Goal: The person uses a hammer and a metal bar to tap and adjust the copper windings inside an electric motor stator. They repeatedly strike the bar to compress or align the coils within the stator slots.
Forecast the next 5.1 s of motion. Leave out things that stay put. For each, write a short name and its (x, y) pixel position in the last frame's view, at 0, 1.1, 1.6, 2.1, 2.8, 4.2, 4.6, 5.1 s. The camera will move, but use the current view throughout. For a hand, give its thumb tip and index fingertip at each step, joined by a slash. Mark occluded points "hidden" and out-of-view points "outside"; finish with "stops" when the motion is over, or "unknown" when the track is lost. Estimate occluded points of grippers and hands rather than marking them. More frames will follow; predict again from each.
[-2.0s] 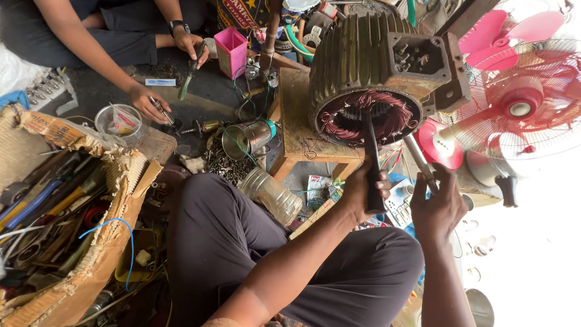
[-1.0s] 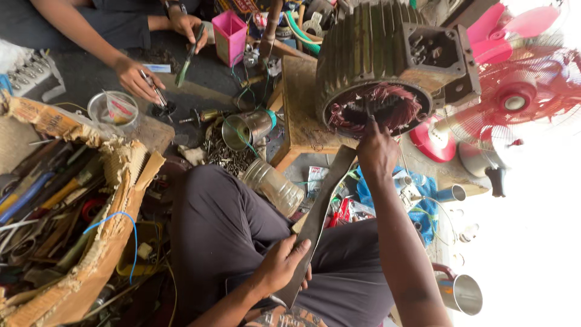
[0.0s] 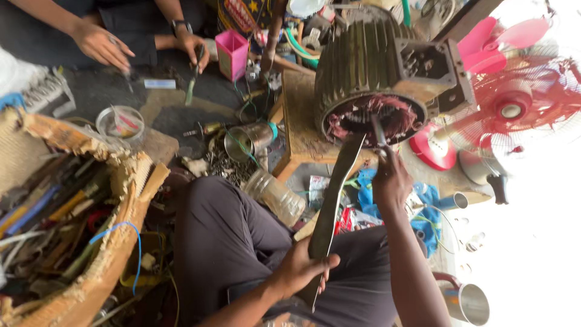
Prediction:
long flat dark metal bar: (328, 218) (404, 274) (406, 262) (408, 260) (403, 255) (355, 167) (362, 160) (369, 153)
short shiny steel rod: (380, 139) (441, 257) (443, 248) (446, 247) (437, 247) (391, 141) (406, 147) (404, 126)
left hand: (336, 257)/(331, 251) (308, 192)/(299, 195) (362, 292)/(352, 282) (352, 237)/(342, 225) (381, 174)/(369, 131) (351, 182)/(362, 192) (359, 166)/(373, 175) (368, 156)/(376, 167)
right hand: (382, 160)/(383, 148) (416, 254)/(424, 263) (415, 248)/(424, 254) (414, 247)/(424, 252) (407, 247)/(417, 246) (396, 158)/(398, 145) (413, 160)/(421, 149) (414, 138)/(415, 129)

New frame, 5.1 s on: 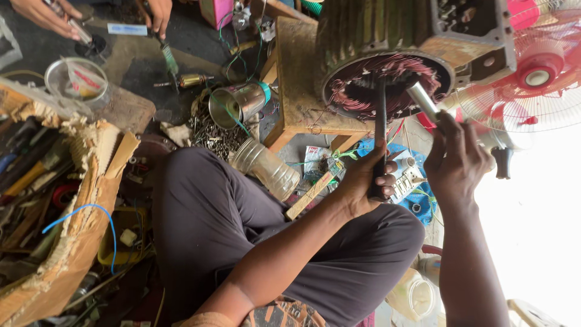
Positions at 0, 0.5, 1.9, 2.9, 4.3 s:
long flat dark metal bar: (380, 138) (377, 135) (373, 135) (384, 133) (378, 157)
short shiny steel rod: (429, 109) (462, 104) (463, 97) (404, 107) (407, 118)
left hand: (379, 142)/(386, 155) (376, 141)/(383, 154) (374, 149)/(382, 160) (385, 145)/(393, 160) (381, 177)/(395, 184)
right hand: (439, 126)/(443, 114) (466, 122)/(471, 112) (463, 125)/(466, 111) (436, 128)/(428, 118) (422, 128)/(419, 125)

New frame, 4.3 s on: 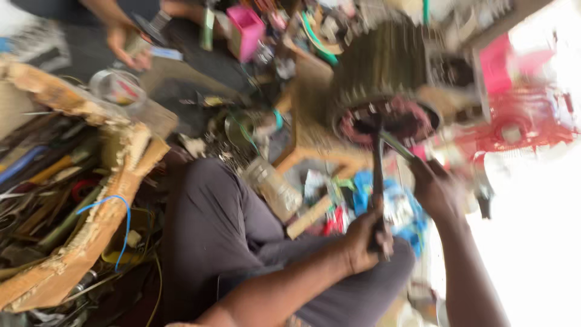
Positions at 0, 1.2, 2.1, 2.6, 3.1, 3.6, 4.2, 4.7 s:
long flat dark metal bar: (378, 182) (380, 164) (385, 173) (385, 171) (384, 178) (379, 174) (380, 188) (380, 173)
short shiny steel rod: (402, 151) (448, 143) (420, 139) (458, 140) (414, 146) (421, 136) (407, 144) (394, 146)
left hand: (380, 199)/(391, 207) (378, 168)/(385, 177) (387, 190)/(391, 202) (384, 181)/(392, 194) (384, 186)/(391, 197) (379, 189)/(387, 201) (379, 195)/(389, 208) (379, 181)/(383, 195)
right hand: (415, 160)/(413, 158) (446, 163)/(443, 158) (424, 160)/(424, 160) (463, 160)/(474, 155) (423, 161)/(421, 146) (427, 159)/(429, 142) (412, 148)/(412, 132) (413, 174)/(408, 161)

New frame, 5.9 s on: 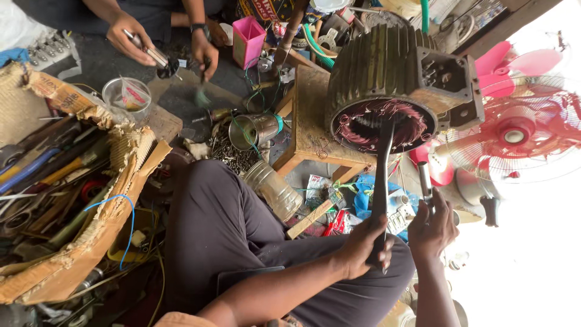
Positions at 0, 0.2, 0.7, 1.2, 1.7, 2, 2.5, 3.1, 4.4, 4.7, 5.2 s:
long flat dark metal bar: (381, 191) (386, 177) (391, 174) (389, 166) (389, 189) (385, 194) (386, 179) (382, 204) (387, 251) stops
short shiny steel rod: (427, 188) (432, 191) (403, 147) (406, 142) (414, 149) (411, 146) (420, 136) (403, 159) (421, 241) (421, 240) (418, 245)
left hand: (384, 219)/(385, 226) (386, 186)/(390, 198) (391, 179)/(398, 187) (388, 175)/(396, 189) (386, 188)/(395, 200) (382, 196)/(394, 207) (386, 195)/(393, 207) (379, 206)/(388, 218) (394, 167)/(380, 117) (398, 154)/(375, 115) (377, 159)/(372, 153)
right hand: (425, 198)/(436, 189) (431, 204)/(442, 193) (420, 172)/(414, 150) (416, 162)/(414, 143) (424, 157)/(419, 143) (423, 161)/(421, 145) (428, 164)/(431, 149) (415, 165)/(410, 148) (397, 239)/(397, 234) stops

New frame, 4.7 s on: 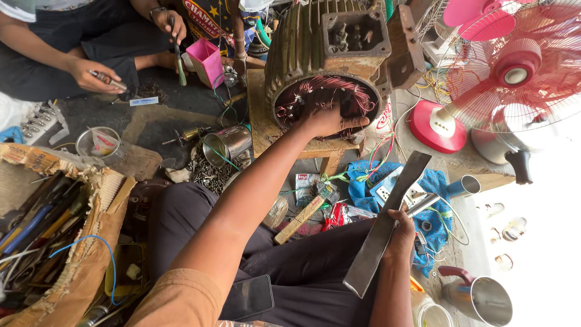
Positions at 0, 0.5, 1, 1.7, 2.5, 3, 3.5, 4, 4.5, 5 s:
long flat dark metal bar: (388, 223) (387, 227) (385, 221) (385, 224) (302, 196) (308, 158) (305, 160) (308, 166) (306, 187) (307, 164)
short shiny steel rod: (419, 207) (419, 213) (417, 207) (414, 209) (326, 165) (343, 155) (372, 156) (352, 146) (330, 152) (368, 157)
finned motor stator with copper windings: (330, 68) (330, 68) (327, 64) (329, 74) (342, 70) stops
left hand: (365, 124)/(339, 92) (325, 136)/(326, 131) (272, 19)/(284, 22) (313, 154)/(289, 117) (290, 236)/(312, 236) (305, 170)/(311, 172) (305, 171)/(307, 175) (305, 181)/(315, 180) (305, 198)/(312, 195) (306, 175)/(308, 179)
right hand: (393, 212)/(393, 207) (394, 215)/(395, 207) (395, 213)/(395, 204) (394, 212)/(397, 204) (303, 181)/(305, 172) (337, 170)/(334, 166) (364, 177)/(373, 170) (342, 168)/(346, 164) (330, 167)/(331, 162) (358, 172)/(358, 172)

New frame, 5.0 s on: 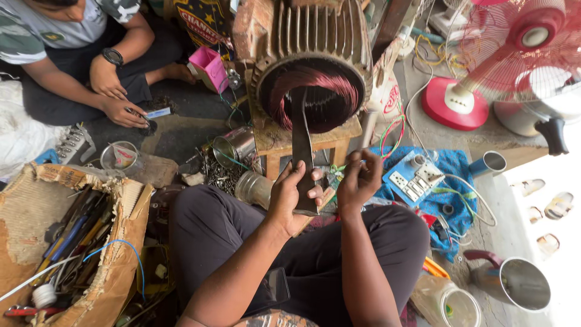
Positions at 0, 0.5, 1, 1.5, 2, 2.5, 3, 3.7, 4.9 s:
long flat dark metal bar: (301, 151) (299, 153) (295, 148) (300, 141) (299, 144) (297, 142) (294, 145) (292, 145) (351, 217)
short shiny steel rod: (365, 138) (394, 143) (312, 132) (330, 123) (381, 134) (382, 137) (310, 129) (331, 129) (377, 184)
left hand: (302, 162)/(305, 166) (300, 167)/(304, 171) (296, 165)/(303, 167) (300, 153)/(305, 154) (300, 155)/(302, 157) (297, 148)/(299, 150) (295, 156)/(299, 155) (293, 152)/(297, 152) (322, 234)/(324, 219)
right hand: (357, 154)/(357, 155) (377, 160)/(380, 163) (321, 149)/(325, 130) (330, 146)/(336, 131) (366, 150)/(380, 137) (357, 148)/(371, 136) (317, 148)/(322, 131) (322, 148)/(326, 136) (365, 186)/(362, 187)

